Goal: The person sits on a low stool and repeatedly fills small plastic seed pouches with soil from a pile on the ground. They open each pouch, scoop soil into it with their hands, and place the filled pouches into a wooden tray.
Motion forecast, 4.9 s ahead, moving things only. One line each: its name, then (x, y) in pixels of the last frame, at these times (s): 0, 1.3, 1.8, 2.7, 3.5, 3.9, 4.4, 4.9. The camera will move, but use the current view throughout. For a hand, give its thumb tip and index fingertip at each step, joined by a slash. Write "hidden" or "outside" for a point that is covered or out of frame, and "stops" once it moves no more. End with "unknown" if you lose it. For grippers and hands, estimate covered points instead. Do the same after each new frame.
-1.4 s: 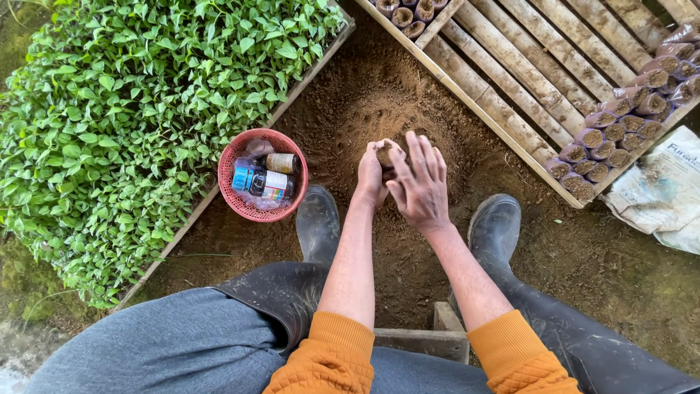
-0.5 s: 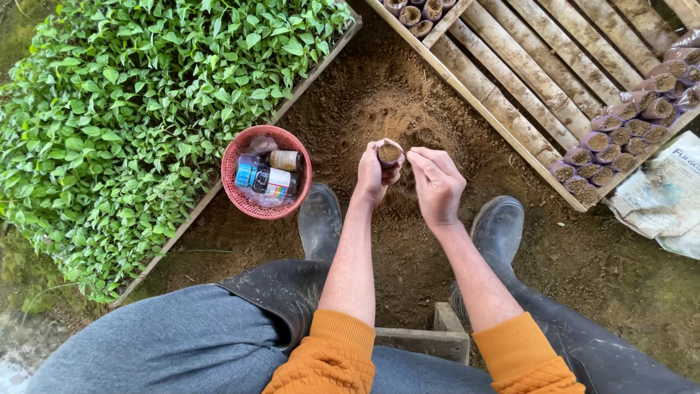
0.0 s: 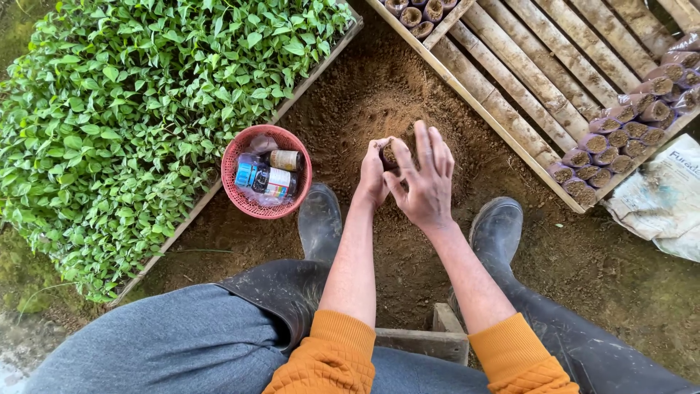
small purple plastic seed pouch: (389, 156) (392, 157) (391, 159) (394, 162) (397, 164) (401, 164) (393, 165) (427, 168)
left hand: (386, 137)/(401, 142) (387, 142)/(403, 152) (390, 141)/(398, 153) (391, 146)/(408, 155) (387, 149)/(407, 157) (391, 148)/(412, 157) (379, 144)/(404, 151) (412, 146)/(424, 158)
right hand: (385, 172)/(394, 138) (400, 177)/(383, 151) (411, 172)/(396, 145) (405, 170)/(389, 156) (406, 171)/(395, 161) (418, 169)/(418, 120) (395, 181)/(394, 154) (428, 173)/(429, 163)

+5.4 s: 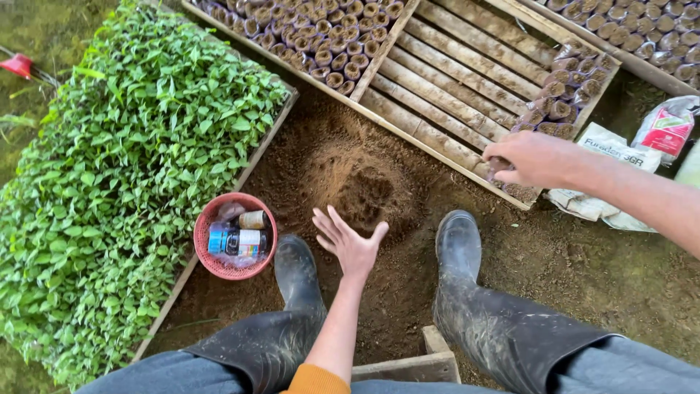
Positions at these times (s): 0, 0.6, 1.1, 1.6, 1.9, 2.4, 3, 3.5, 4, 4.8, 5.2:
small purple plastic seed pouch: (499, 167) (490, 163) (487, 167) stops
left hand: (387, 223)/(331, 206) (395, 243)/(335, 220) (396, 241)/(336, 219) (396, 241)/(335, 220) (396, 241)/(335, 220) (396, 243)/(334, 220) (326, 222)/(329, 211) (298, 215)/(330, 205) (162, 254)/(171, 253) (167, 273)/(173, 267) (168, 270)/(172, 264)
right hand: (496, 178)/(490, 168) (491, 165)/(486, 155) (478, 178)/(480, 170) (482, 172)/(475, 166) (487, 171)/(478, 167) (489, 171)/(477, 163) (394, 183)/(384, 182) (360, 248)/(324, 226) (259, 237)/(254, 232) (211, 230)/(212, 228) (217, 227)/(221, 227)

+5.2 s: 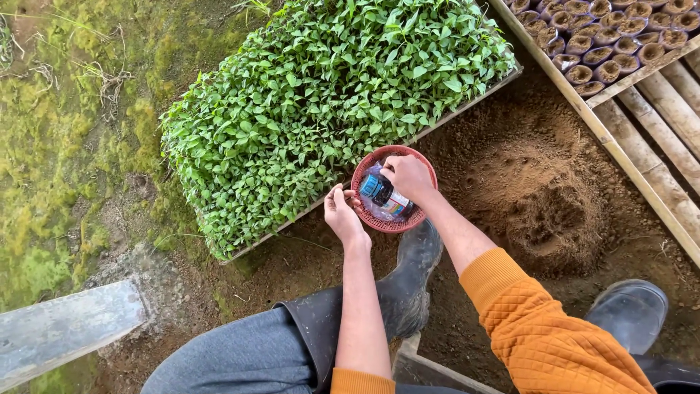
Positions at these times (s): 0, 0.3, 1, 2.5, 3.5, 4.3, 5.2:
small purple plastic seed pouch: hidden hidden hidden (595, 189) (597, 193) (580, 188) (569, 192)
left hand: (338, 191)/(342, 186) (341, 190)/(343, 186) (340, 189)/(341, 186) (595, 190)/(580, 144) (595, 188)/(596, 187) (576, 178)/(566, 167) (575, 184)/(568, 165)
right hand: (383, 171)/(384, 172) (379, 180)/(384, 178) (383, 174)/(382, 178) (610, 184)/(609, 183) (608, 187)/(608, 179) (593, 190)/(597, 186) (573, 191)/(576, 174)

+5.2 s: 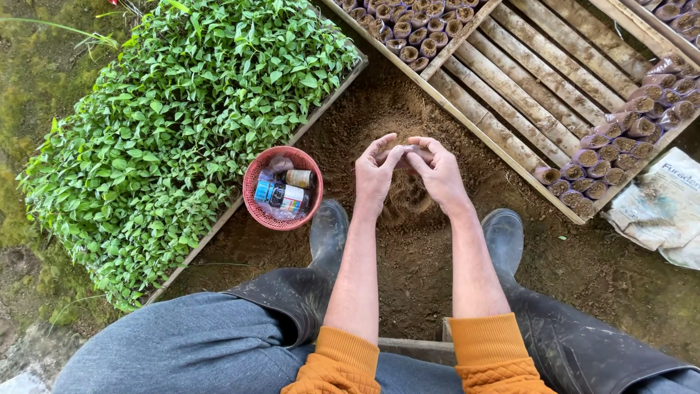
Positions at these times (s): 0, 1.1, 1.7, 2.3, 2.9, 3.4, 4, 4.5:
small purple plastic seed pouch: (404, 154) (366, 154) (385, 173) (401, 189) (407, 191) (400, 193) (402, 189) (407, 192)
left hand: (403, 147)/(396, 132) (375, 142)/(349, 120) (424, 229)/(410, 217) (422, 212)/(412, 204) (426, 210)/(420, 205) (414, 218)/(407, 206) (420, 210)/(409, 207) (417, 218)/(413, 208)
right hand: (405, 153)/(406, 139) (409, 163)/(410, 136) (413, 178)/(404, 168) (417, 200)/(417, 167) (425, 189)/(432, 166) (420, 192)/(428, 182) (417, 208)/(431, 182) (419, 186)/(423, 173)

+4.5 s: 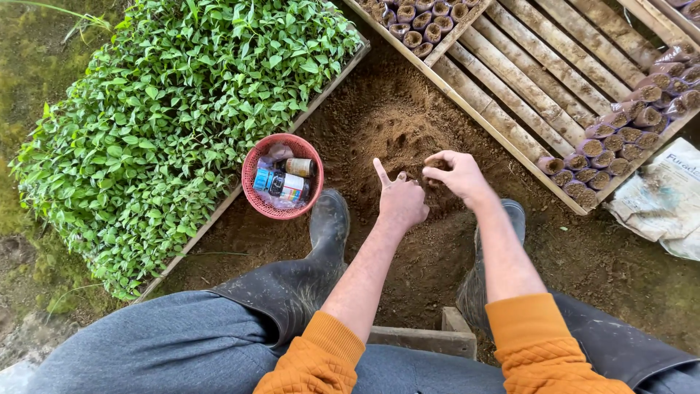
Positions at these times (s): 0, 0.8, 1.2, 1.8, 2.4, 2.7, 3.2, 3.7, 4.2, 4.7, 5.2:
small purple plastic seed pouch: (410, 181) hidden hidden (401, 179) (395, 174) (397, 177) (407, 175) (392, 178) (401, 172) stops
left hand: (421, 207)/(416, 198) (404, 207)/(401, 202) (423, 199)/(419, 197) (412, 205)/(407, 198) (415, 199)/(408, 182) (414, 206)/(406, 200) (421, 200)/(413, 193) (407, 203)/(401, 200) (415, 195)/(411, 193) (410, 200)/(407, 197) (415, 196)/(415, 191)
right hand: (423, 175)/(427, 162) (414, 175)/(425, 168) (440, 166)/(437, 153) (429, 173)/(428, 167) (411, 174)/(430, 170) (422, 162)/(423, 160) (425, 183)/(428, 174) (431, 151)/(428, 152) (419, 182)/(419, 168) (434, 160)/(426, 148) (425, 179)/(405, 176)

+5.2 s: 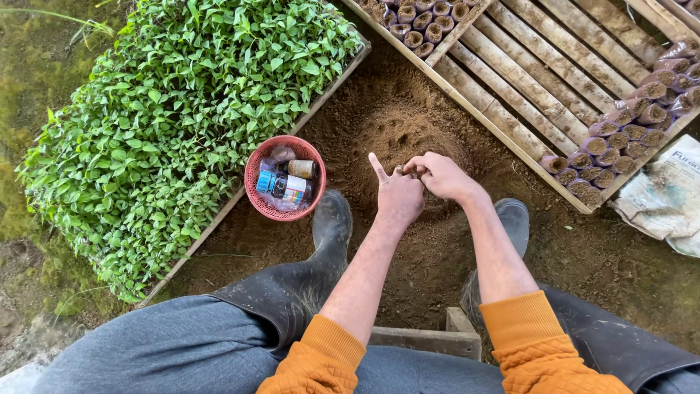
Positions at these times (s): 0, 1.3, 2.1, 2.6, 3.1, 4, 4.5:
small purple plastic seed pouch: (405, 172) (410, 176) (404, 177) (415, 179) (416, 171) (384, 171) (401, 180)
left hand: (417, 194)/(417, 190) (419, 195)/(424, 186) (413, 200)/(411, 199) (418, 197)/(419, 193) (393, 164)/(400, 170) (379, 152)/(393, 160) (400, 157)/(408, 165)
right hand: (426, 177)/(406, 174) (419, 179)/(413, 158) (421, 163)/(430, 159) (423, 187)/(410, 180) (419, 173)/(421, 171) (409, 193)/(404, 184) (397, 171)/(394, 164)

